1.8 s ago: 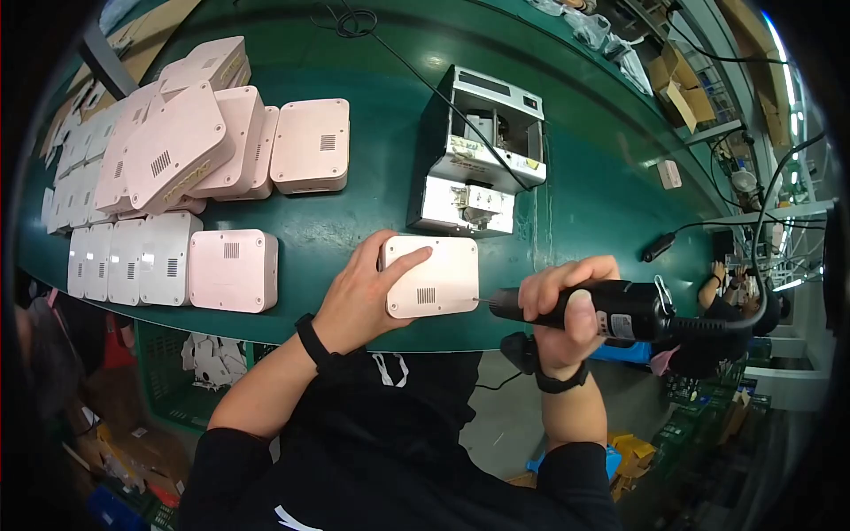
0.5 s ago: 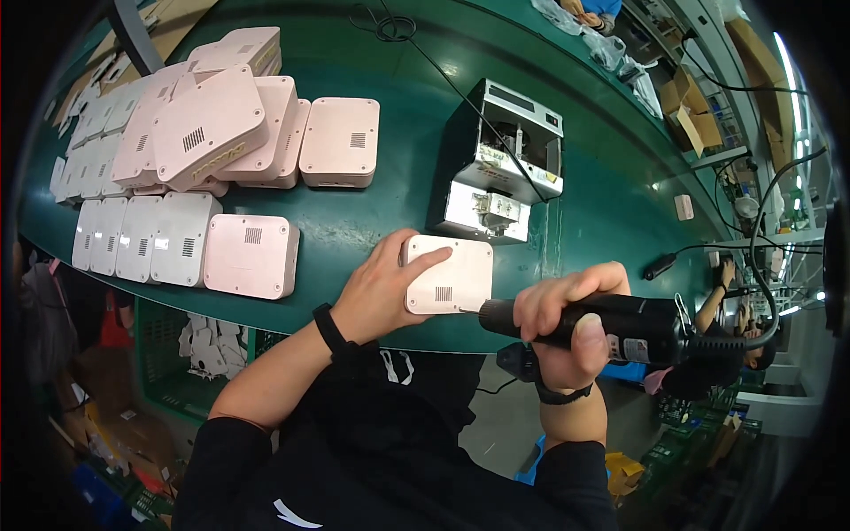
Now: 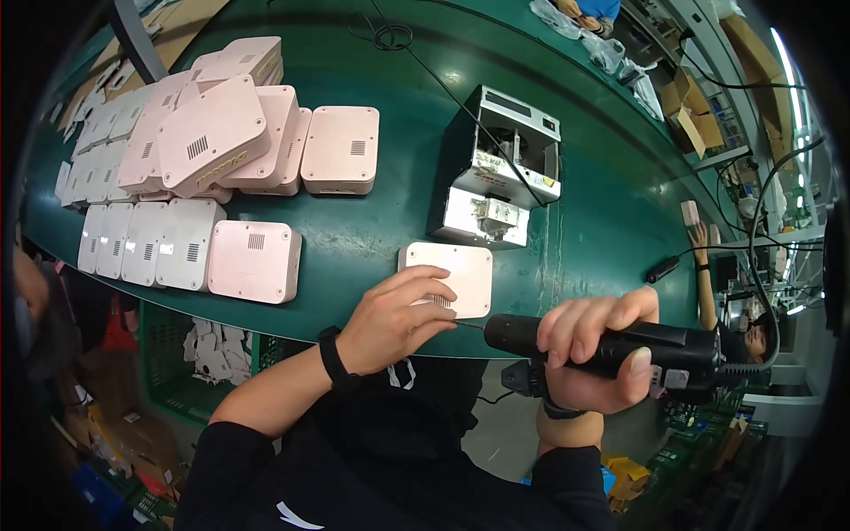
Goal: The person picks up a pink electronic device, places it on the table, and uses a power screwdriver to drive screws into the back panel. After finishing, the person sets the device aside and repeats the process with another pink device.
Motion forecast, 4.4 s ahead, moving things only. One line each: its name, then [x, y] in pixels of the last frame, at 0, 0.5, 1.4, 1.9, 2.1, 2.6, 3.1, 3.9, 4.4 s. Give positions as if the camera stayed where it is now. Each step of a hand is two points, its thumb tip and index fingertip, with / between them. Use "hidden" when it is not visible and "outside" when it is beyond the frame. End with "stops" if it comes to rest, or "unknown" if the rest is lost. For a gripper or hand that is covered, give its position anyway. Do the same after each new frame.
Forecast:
black electric screwdriver: [608, 348] [596, 356] [585, 358] [556, 339] [556, 335] [617, 232] [573, 323] [522, 340] [629, 441]
pink electronic device: [446, 280] [446, 280] [446, 280] [448, 279] [449, 278] [451, 281] [454, 275] [449, 275] [553, 352]
left hand: [448, 331]/[446, 317] [451, 332]/[445, 322] [448, 340]/[460, 302] [427, 313]/[453, 263] [428, 313]/[453, 265] [423, 325]/[446, 268] [431, 316]/[456, 265] [433, 315]/[457, 265] [503, 317]/[504, 345]
right hand: [652, 360]/[623, 315] [619, 374]/[601, 324] [583, 371]/[584, 321] [542, 348]/[550, 309] [537, 341]/[545, 307] [625, 194]/[616, 182] [588, 327]/[576, 284] [477, 362]/[504, 313] [653, 460]/[639, 427]

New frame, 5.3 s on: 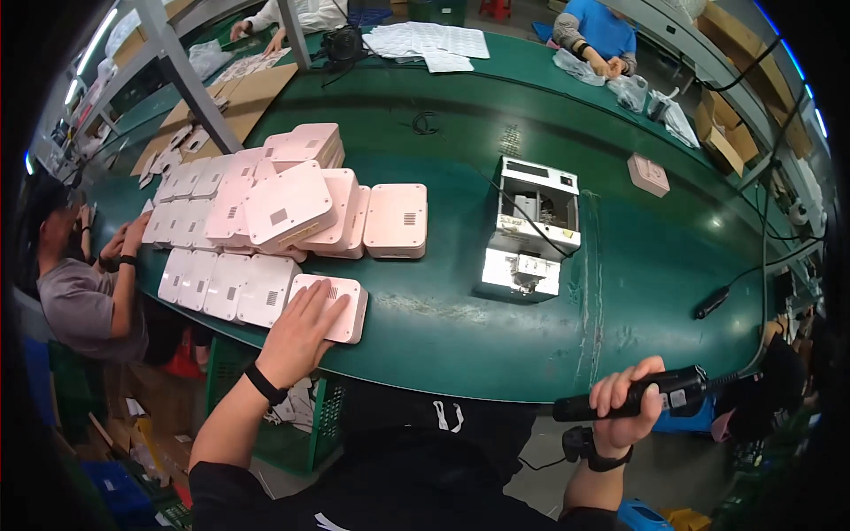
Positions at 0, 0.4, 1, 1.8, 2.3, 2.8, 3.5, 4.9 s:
black electric screwdriver: [634, 397] [642, 294] [604, 272] [583, 267] [590, 246] [566, 254] [594, 238] [602, 246]
pink electronic device: [328, 308] [463, 346] [476, 340] [477, 339] [500, 335] [501, 333] [511, 332] hidden
left hand: [331, 350]/[346, 300] [438, 381]/[465, 326] [453, 372]/[482, 326] [458, 373]/[484, 324] [481, 369]/[508, 320] [484, 367]/[507, 318] [494, 365]/[519, 318] unknown
right hand: [659, 387]/[639, 375] [653, 267]/[641, 251] [595, 243]/[590, 239] [570, 249]/[570, 247] [584, 216]/[580, 214] [549, 233]/[551, 230] [592, 209]/[587, 207] [594, 212]/[590, 209]

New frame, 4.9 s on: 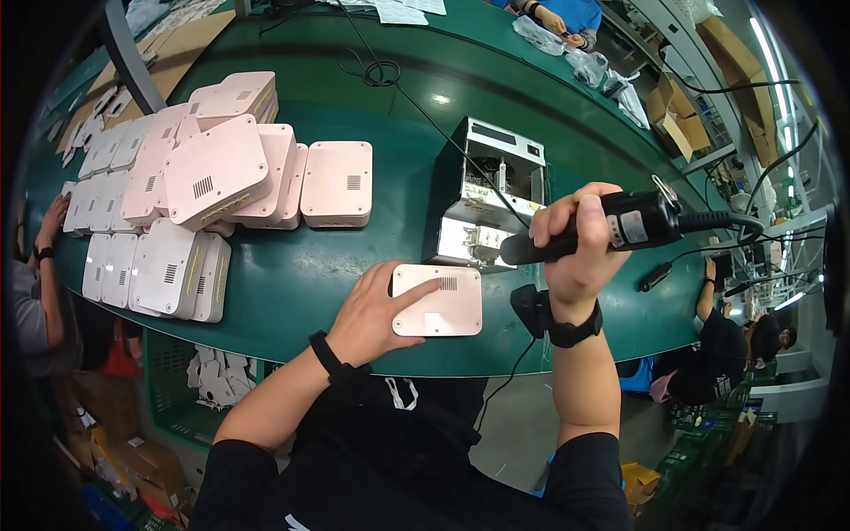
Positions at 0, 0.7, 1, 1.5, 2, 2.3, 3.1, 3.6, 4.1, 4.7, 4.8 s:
black electric screwdriver: [592, 231] [584, 303] [583, 307] [572, 304] [591, 227] [573, 273] [533, 318] [585, 223] [530, 309] [508, 297] [506, 302]
pink electronic device: hidden [439, 299] [437, 299] [438, 296] [448, 300] [444, 298] [445, 299] [464, 302] [460, 299] stops
right hand: [589, 196]/[582, 191] [570, 285]/[565, 270] [575, 296]/[572, 278] [551, 294]/[553, 279] [602, 195]/[592, 188] [571, 247]/[559, 238] [493, 317]/[504, 294] [585, 189]/[577, 182] [496, 313]/[501, 273] [460, 298]/[476, 269] [462, 304]/[477, 274]

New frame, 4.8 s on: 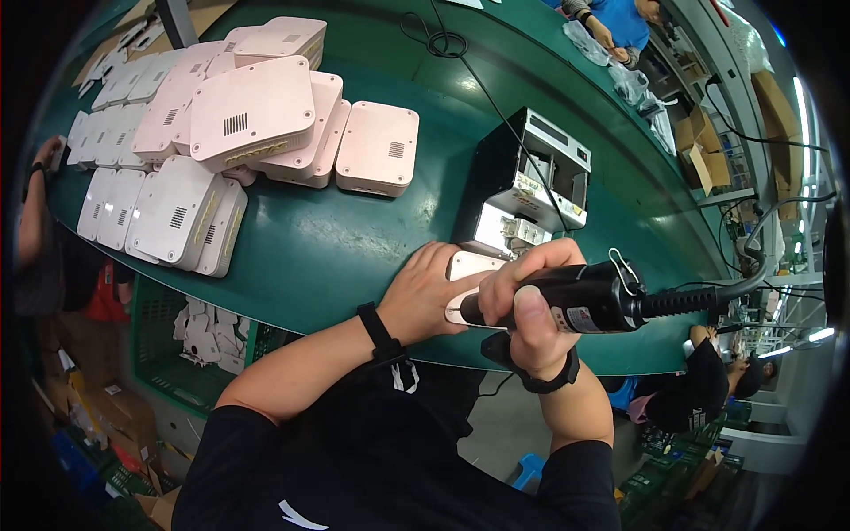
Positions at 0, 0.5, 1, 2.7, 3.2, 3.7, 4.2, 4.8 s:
black electric screwdriver: [555, 300] [556, 332] [560, 321] [633, 382] [650, 327] [629, 242] [609, 269] [645, 254]
pink electronic device: [483, 288] [484, 285] [486, 288] [685, 197] stops
pink electronic device: [377, 147] [377, 147] [377, 147] [388, 145] [413, 286] [455, 294] [459, 291] [464, 287]
left hand: [466, 319]/[495, 272] [471, 317]/[498, 272] [468, 320]/[498, 274] [441, 203]/[440, 169] [385, 318]/[414, 268] [427, 326]/[459, 275] [430, 324]/[463, 274] [435, 322]/[468, 268]
right hand: [516, 295]/[526, 266] [516, 337]/[531, 293] [536, 313]/[540, 283] [654, 381]/[640, 360] [669, 309]/[655, 296] [632, 210]/[620, 207] [610, 245]/[601, 243] [649, 222]/[633, 215]

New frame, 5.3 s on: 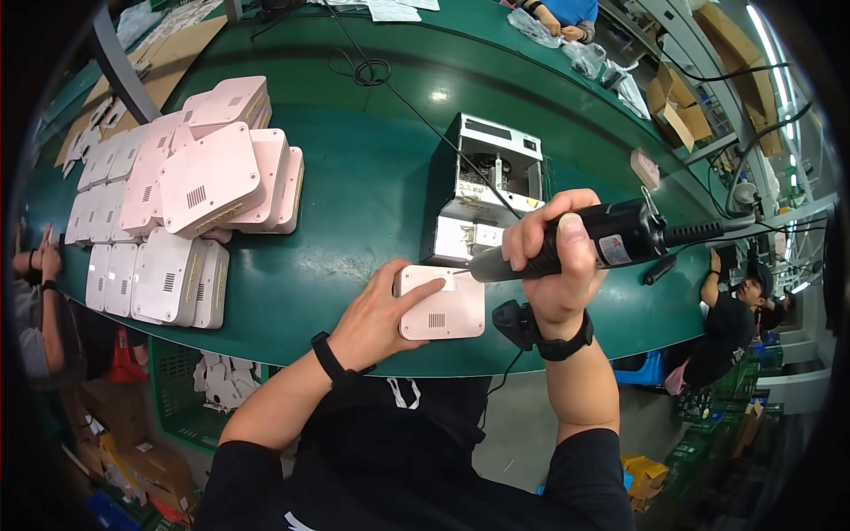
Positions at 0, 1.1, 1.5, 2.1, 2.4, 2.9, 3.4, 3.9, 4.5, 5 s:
black electric screwdriver: [570, 246] [594, 231] [581, 224] [529, 248] [521, 249] [586, 220] [585, 310] [566, 305] [584, 261] [543, 332]
pink electronic device: hidden [437, 299] [464, 309] [461, 303] [462, 307] [440, 302] [439, 299] [438, 300] stops
right hand: [573, 217]/[550, 207] [590, 194]/[579, 192] [586, 194]/[572, 194] [501, 233]/[502, 222] [494, 227]/[497, 220] [586, 190]/[574, 185] [587, 297]/[573, 280] [551, 293]/[552, 282] [593, 227]/[573, 219] [544, 339]/[534, 307]

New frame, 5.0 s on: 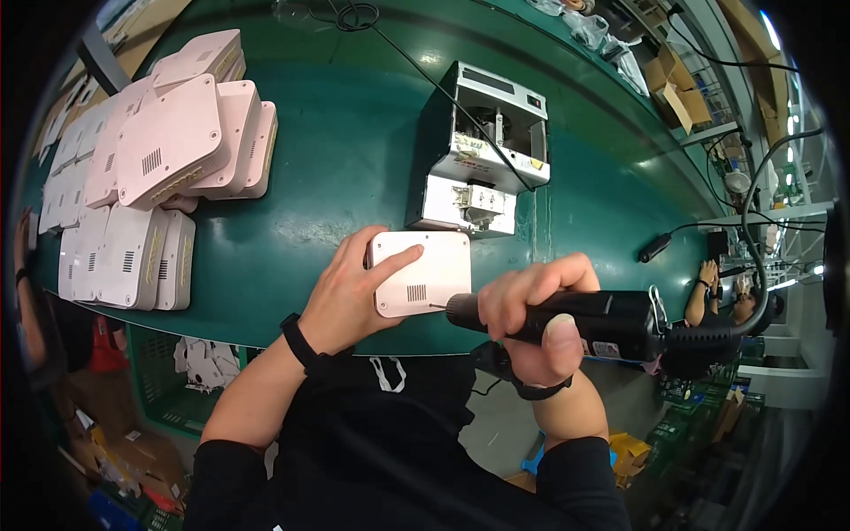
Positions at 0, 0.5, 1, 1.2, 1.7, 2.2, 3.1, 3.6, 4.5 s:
black electric screwdriver: [558, 320] [603, 295] [614, 244] [607, 199] [537, 349] [438, 312] [657, 426] [605, 359] [653, 256]
pink electronic device: [421, 273] [443, 285] [443, 285] [446, 286] [419, 278] [459, 286] [625, 146] stops
pink electronic device: [170, 142] [170, 142] [170, 142] [170, 142] [170, 142] [170, 142] [170, 142] [172, 139] [419, 299]
left hand: [401, 308]/[421, 250] [409, 318]/[431, 260] [417, 318]/[438, 261] [421, 320]/[442, 263] [417, 314]/[430, 257] [390, 279]/[389, 252] [548, 242]/[545, 243] [235, 177]/[180, 96] [392, 337]/[423, 278]
right hand: [562, 330]/[545, 288] [593, 288]/[576, 253] [631, 211]/[603, 197] [637, 171]/[610, 160] [568, 380]/[536, 310] [394, 329]/[420, 297] [676, 430]/[651, 403] [643, 353]/[615, 339] [672, 227]/[650, 211]

